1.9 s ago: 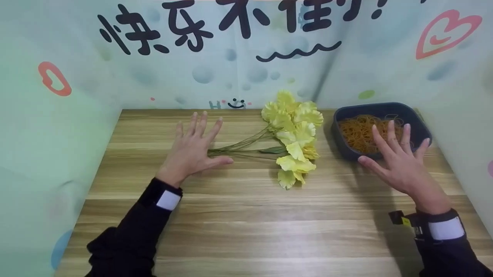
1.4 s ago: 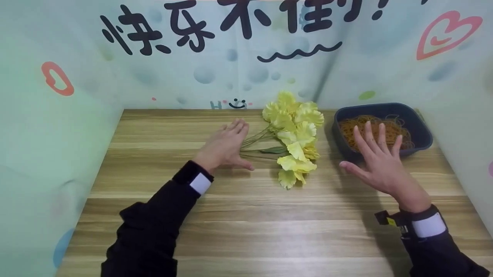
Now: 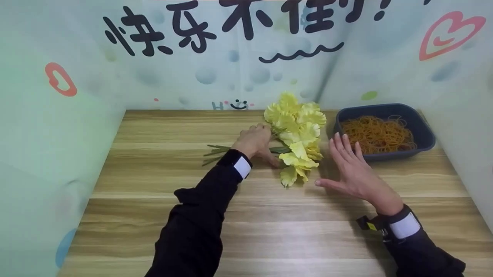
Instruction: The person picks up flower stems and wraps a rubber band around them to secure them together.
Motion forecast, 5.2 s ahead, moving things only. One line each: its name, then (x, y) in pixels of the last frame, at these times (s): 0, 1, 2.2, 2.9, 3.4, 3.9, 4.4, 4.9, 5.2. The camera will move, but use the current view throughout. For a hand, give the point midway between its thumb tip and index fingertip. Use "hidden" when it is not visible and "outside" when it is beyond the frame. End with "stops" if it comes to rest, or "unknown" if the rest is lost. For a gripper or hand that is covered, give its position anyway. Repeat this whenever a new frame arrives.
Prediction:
bunch of yellow artificial flowers: (288, 140) (290, 134) (284, 133) (285, 138) (288, 134) (286, 129) (278, 92) (233, 106) (220, 120)
left hand: (273, 142) (271, 143) (271, 149) (262, 155) (263, 154) (273, 143) (280, 121) (264, 119) (258, 127)

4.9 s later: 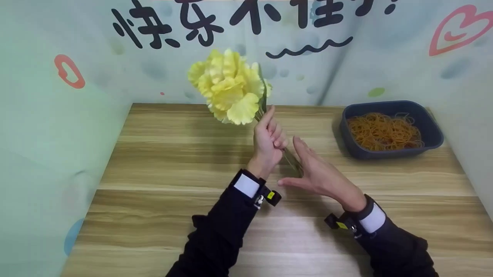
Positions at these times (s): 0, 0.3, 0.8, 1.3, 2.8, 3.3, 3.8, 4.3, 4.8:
bunch of yellow artificial flowers: (240, 100) (227, 113) (220, 131) (220, 135) (217, 132) (211, 132) (204, 133) stops
left hand: (270, 114) (264, 121) (254, 125) (253, 130) (243, 125) (234, 124) (227, 123) stops
right hand: (286, 154) (289, 147) (295, 160) (293, 167) (299, 167) (321, 146) (373, 114) (358, 127) (356, 134)

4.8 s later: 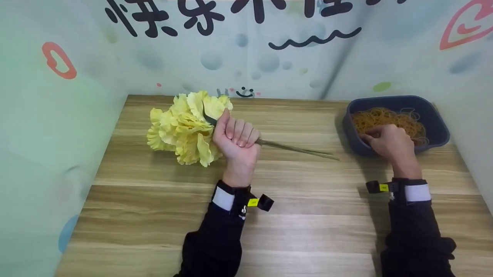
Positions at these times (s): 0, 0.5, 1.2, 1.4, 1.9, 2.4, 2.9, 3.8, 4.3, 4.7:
bunch of yellow artificial flowers: (201, 129) (201, 129) (200, 129) (200, 129) (200, 130) (200, 130) (200, 130) (204, 129) (218, 130) (225, 131)
tan rubber band: hidden hidden (380, 123) (374, 123) (350, 135) (347, 143) (339, 149) (330, 152) (313, 156) (310, 156)
left hand: (226, 118) (225, 118) (225, 118) (225, 118) (224, 118) (224, 118) (224, 118) (229, 119) (244, 122) (254, 124)
right hand: (360, 129) (366, 127) (383, 111) (379, 109) (359, 122) (355, 131) (346, 136) (331, 139) (314, 147) (313, 149)

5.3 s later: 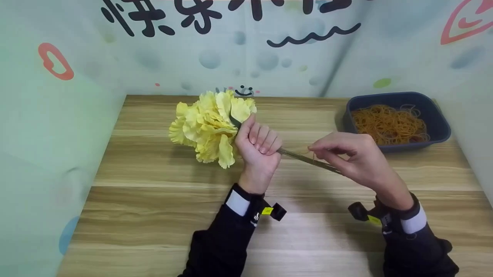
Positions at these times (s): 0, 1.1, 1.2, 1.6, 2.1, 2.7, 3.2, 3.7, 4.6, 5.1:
bunch of yellow artificial flowers: hidden (223, 128) (223, 128) (225, 128) (231, 127) (223, 128) (214, 129) (204, 128) (216, 114) (229, 122)
tan rubber band: (313, 155) (318, 170) (318, 171) (314, 166) (307, 164) (289, 157) (286, 154) (281, 157) (301, 158) (303, 163)
right hand: (314, 149) (316, 163) (317, 163) (315, 162) (305, 155) (289, 160) (284, 158) (278, 173) (308, 143) (296, 147)

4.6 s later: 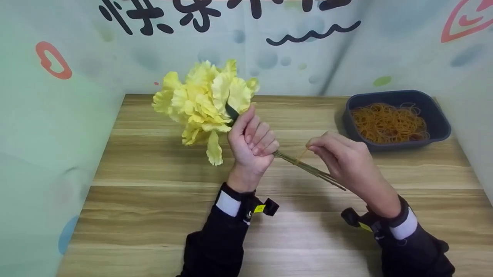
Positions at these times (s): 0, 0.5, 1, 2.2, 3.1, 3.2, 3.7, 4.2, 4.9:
bunch of yellow artificial flowers: (216, 112) (229, 121) (216, 123) (207, 122) (198, 124) (199, 124) (198, 121) (207, 111) (220, 114)
tan rubber band: (300, 156) (303, 162) (293, 158) (287, 154) (282, 165) (284, 166) (296, 156) (306, 157) (301, 167)
left hand: (247, 118) (249, 122) (237, 122) (225, 119) (225, 121) (226, 121) (227, 120) (241, 118) (245, 120)
right hand: (308, 142) (296, 146) (281, 160) (283, 154) (276, 184) (280, 185) (305, 161) (323, 145) (298, 149)

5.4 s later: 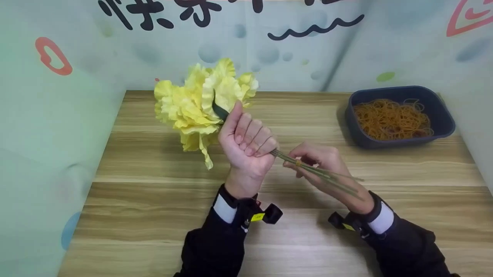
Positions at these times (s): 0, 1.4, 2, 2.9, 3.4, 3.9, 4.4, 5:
bunch of yellow artificial flowers: (212, 113) (191, 120) (189, 119) (188, 120) (187, 119) (189, 119) (192, 118) (193, 117)
tan rubber band: (297, 163) (290, 162) (300, 155) (304, 150) (311, 149) (318, 145) stops
left hand: (236, 116) (226, 119) (223, 117) stops
right hand: (286, 158) (288, 175) (308, 159) (325, 150) (342, 147) (354, 139) stops

